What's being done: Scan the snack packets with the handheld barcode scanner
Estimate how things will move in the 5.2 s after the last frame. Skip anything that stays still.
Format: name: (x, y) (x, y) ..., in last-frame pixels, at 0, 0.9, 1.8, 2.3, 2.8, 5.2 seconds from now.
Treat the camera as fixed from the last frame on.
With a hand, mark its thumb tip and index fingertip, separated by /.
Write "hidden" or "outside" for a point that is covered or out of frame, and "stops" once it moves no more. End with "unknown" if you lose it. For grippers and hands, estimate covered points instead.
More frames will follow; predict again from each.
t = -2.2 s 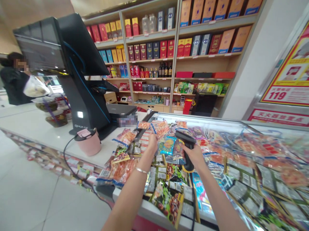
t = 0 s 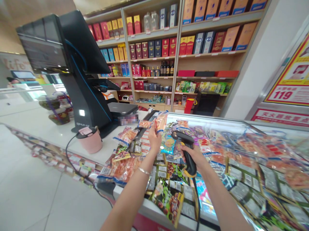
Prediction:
black handheld barcode scanner: (186, 148) (181, 145) outside (292, 189) (286, 165) (192, 144)
clear blue-edged orange snack packet: (161, 121) hidden hidden (213, 153) (202, 147) (202, 147)
small clear orange snack packet: (144, 124) (144, 124) (144, 124) (144, 124) (144, 124) (164, 129)
right hand: (179, 146)/(182, 151) (177, 147)/(180, 150) (299, 173)/(302, 179) (271, 177)/(280, 183) (266, 155)/(273, 161) (186, 143)/(188, 149)

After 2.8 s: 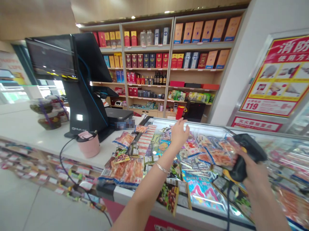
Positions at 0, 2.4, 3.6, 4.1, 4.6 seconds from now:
black handheld barcode scanner: (245, 156) (184, 145) hidden (281, 172) (194, 134)
small clear orange snack packet: (141, 129) (160, 133) (216, 151) hidden hidden
left hand: (186, 127)/(187, 121) (155, 139)/(162, 128) (226, 156)/(220, 149) (229, 153)/(222, 139) (164, 124)/(163, 120)
right hand: (233, 150)/(239, 154) (179, 145)/(180, 150) unknown

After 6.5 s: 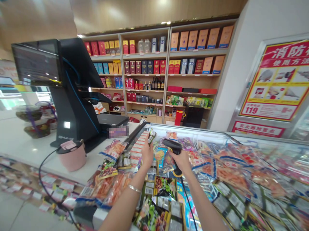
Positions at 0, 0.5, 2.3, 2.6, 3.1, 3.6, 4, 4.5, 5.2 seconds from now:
black handheld barcode scanner: (174, 151) (173, 152) (171, 155) (172, 154) (171, 154) (170, 153) (170, 153) (168, 153) (165, 152)
dark green and gold snack packet: (151, 136) (151, 136) (154, 147) (155, 149) (155, 147) (154, 140) (153, 141) (150, 142) (145, 143)
left hand: (151, 144)/(148, 135) (151, 143)/(147, 135) (156, 154)/(152, 151) (156, 153)/(153, 150) (156, 151)/(154, 144) (155, 145)/(153, 143) (155, 146)/(150, 141) (155, 145)/(148, 138) (140, 140)/(144, 139)
right hand: (169, 151)/(172, 157) (169, 153)/(171, 159) (166, 154)/(168, 160) (167, 153)/(170, 160) (166, 154)/(170, 161) (166, 154)/(169, 159) (167, 155)/(169, 158) (165, 154)/(168, 157) (164, 157)/(168, 154)

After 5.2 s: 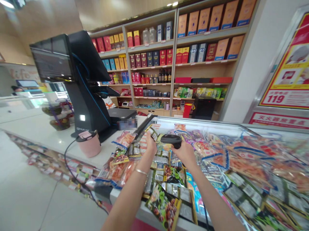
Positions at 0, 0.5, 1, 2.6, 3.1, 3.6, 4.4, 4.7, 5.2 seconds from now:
black handheld barcode scanner: (173, 142) (174, 143) (244, 144) (183, 144) (187, 145) (188, 144) (173, 140) (171, 143) (170, 143)
dark green and gold snack packet: (153, 134) (153, 135) (203, 148) (211, 172) stops
small clear orange snack packet: (180, 127) (180, 127) (180, 127) (180, 127) (180, 127) (161, 128) (154, 129) stops
left hand: (148, 131)/(152, 130) (148, 131)/(152, 130) (197, 138)/(191, 132) (175, 132)/(172, 131) (176, 130)/(175, 130) (164, 128)/(162, 127) (150, 139)/(151, 137) stops
right hand: (173, 146)/(176, 144) (173, 145)/(177, 143) (232, 141)/(237, 145) (178, 141)/(179, 146) (183, 141)/(184, 146) (183, 140)/(185, 145) (175, 145)/(180, 141) (172, 147)/(177, 143) (171, 148)/(176, 145)

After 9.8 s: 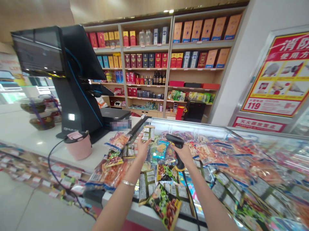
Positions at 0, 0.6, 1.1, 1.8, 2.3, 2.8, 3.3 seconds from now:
black handheld barcode scanner: hidden (174, 147) (194, 144) (260, 157) (253, 150) (184, 144) (178, 149)
dark green and gold snack packet: (147, 133) (146, 131) (154, 132) (231, 151) stops
left hand: (151, 138)/(146, 134) (148, 138)/(143, 129) (156, 138)/(153, 129) (207, 145)/(205, 136) (188, 126)/(187, 118) (164, 160)/(163, 154) (168, 181)/(170, 166)

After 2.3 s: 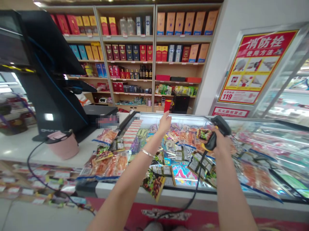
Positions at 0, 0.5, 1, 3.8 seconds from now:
black handheld barcode scanner: (217, 131) (167, 133) (163, 138) hidden
dark green and gold snack packet: (154, 158) (154, 158) (154, 157) (203, 138)
left hand: (170, 117)/(170, 110) (151, 148)/(150, 143) (155, 165)/(157, 153) (209, 128)/(201, 120)
right hand: (211, 127)/(214, 131) (163, 131)/(166, 135) (159, 136)/(162, 139) unknown

